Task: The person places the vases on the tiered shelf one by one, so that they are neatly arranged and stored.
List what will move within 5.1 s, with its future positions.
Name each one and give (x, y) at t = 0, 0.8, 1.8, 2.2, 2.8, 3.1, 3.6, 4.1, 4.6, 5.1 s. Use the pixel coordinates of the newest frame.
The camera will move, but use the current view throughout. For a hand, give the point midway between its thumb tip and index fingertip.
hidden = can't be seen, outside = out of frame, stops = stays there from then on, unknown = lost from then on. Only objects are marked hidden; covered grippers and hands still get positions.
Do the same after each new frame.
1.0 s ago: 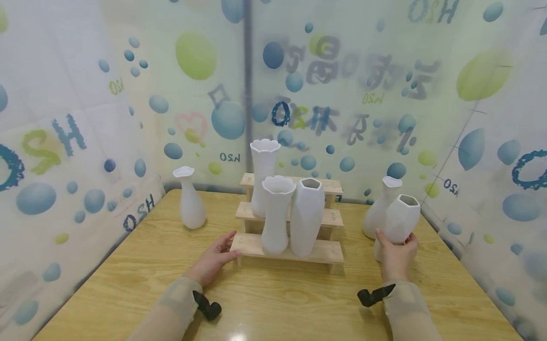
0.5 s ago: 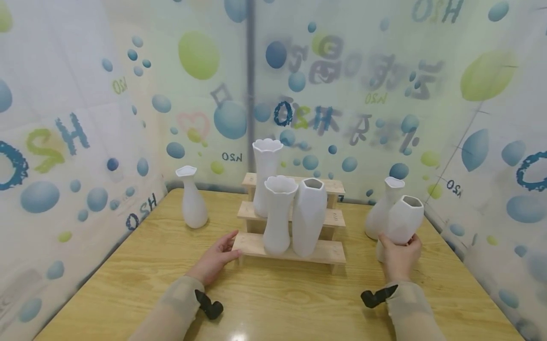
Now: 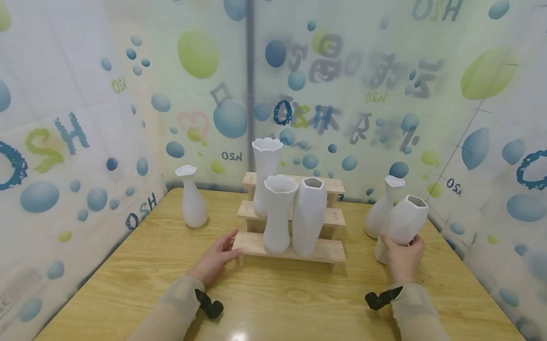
white faceted vase: (403, 228) (403, 219) (386, 191) (373, 185) (358, 182) (353, 181) (344, 181) (339, 180) (334, 179) (330, 181)
right hand: (394, 232) (392, 222) (375, 195) (362, 188) (350, 186) (345, 186) (337, 186) (329, 185) (326, 185) (324, 186)

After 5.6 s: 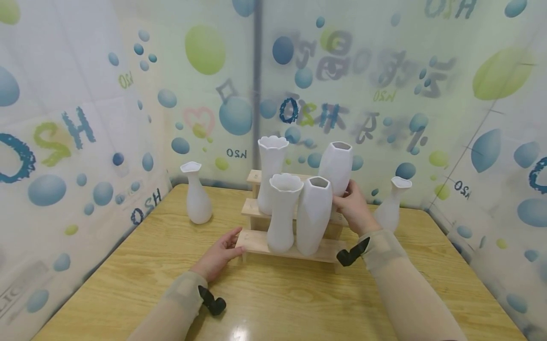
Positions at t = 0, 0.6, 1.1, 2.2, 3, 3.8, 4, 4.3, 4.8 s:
white narrow-necked vase: (390, 209) (390, 209) (390, 209) (390, 209) (387, 208) (388, 206) (388, 203) (389, 197) (389, 187)
right hand: (327, 186) (328, 186) (335, 194) (392, 206) (386, 212) (382, 213) (383, 210) (383, 204) (385, 192)

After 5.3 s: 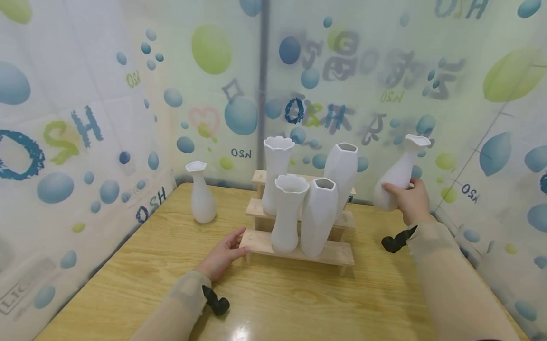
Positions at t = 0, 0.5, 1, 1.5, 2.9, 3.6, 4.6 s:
white narrow-necked vase: (397, 174) (392, 161) (380, 154) (372, 151) (356, 147) (352, 145) (350, 142)
right hand: (391, 179) (386, 165) (374, 158) (364, 156) (351, 154) (348, 155) (346, 157)

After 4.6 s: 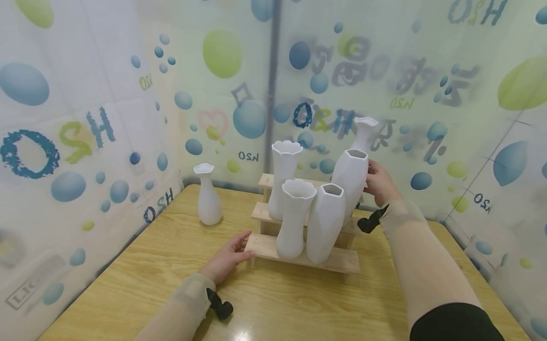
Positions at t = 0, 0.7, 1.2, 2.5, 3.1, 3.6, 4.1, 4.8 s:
left hand: (249, 241) (248, 241) (249, 241) (249, 241) (249, 241) (245, 238) (213, 212) (198, 196)
right hand: (354, 162) (358, 165) (365, 176) (359, 243) (349, 258) stops

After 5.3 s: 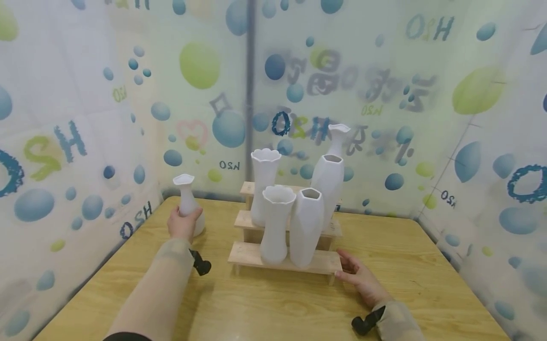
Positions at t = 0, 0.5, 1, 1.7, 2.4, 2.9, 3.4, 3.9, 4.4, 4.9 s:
white narrow-necked vase: (190, 207) (189, 206) (189, 207) (188, 207) (195, 201) (203, 192) (208, 180) (212, 171) (216, 164) (224, 161)
left hand: (184, 207) (185, 208) (186, 209) (186, 209) (193, 202) (200, 194) (206, 183) (210, 174) (215, 168) (223, 164)

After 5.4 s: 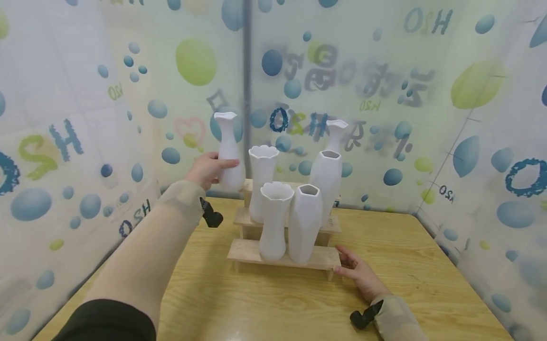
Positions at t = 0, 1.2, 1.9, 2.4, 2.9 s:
white narrow-necked vase: (229, 155) (243, 153) (249, 152) (255, 145) (258, 145)
left hand: (229, 159) (242, 158) (248, 157) (252, 157) (254, 157)

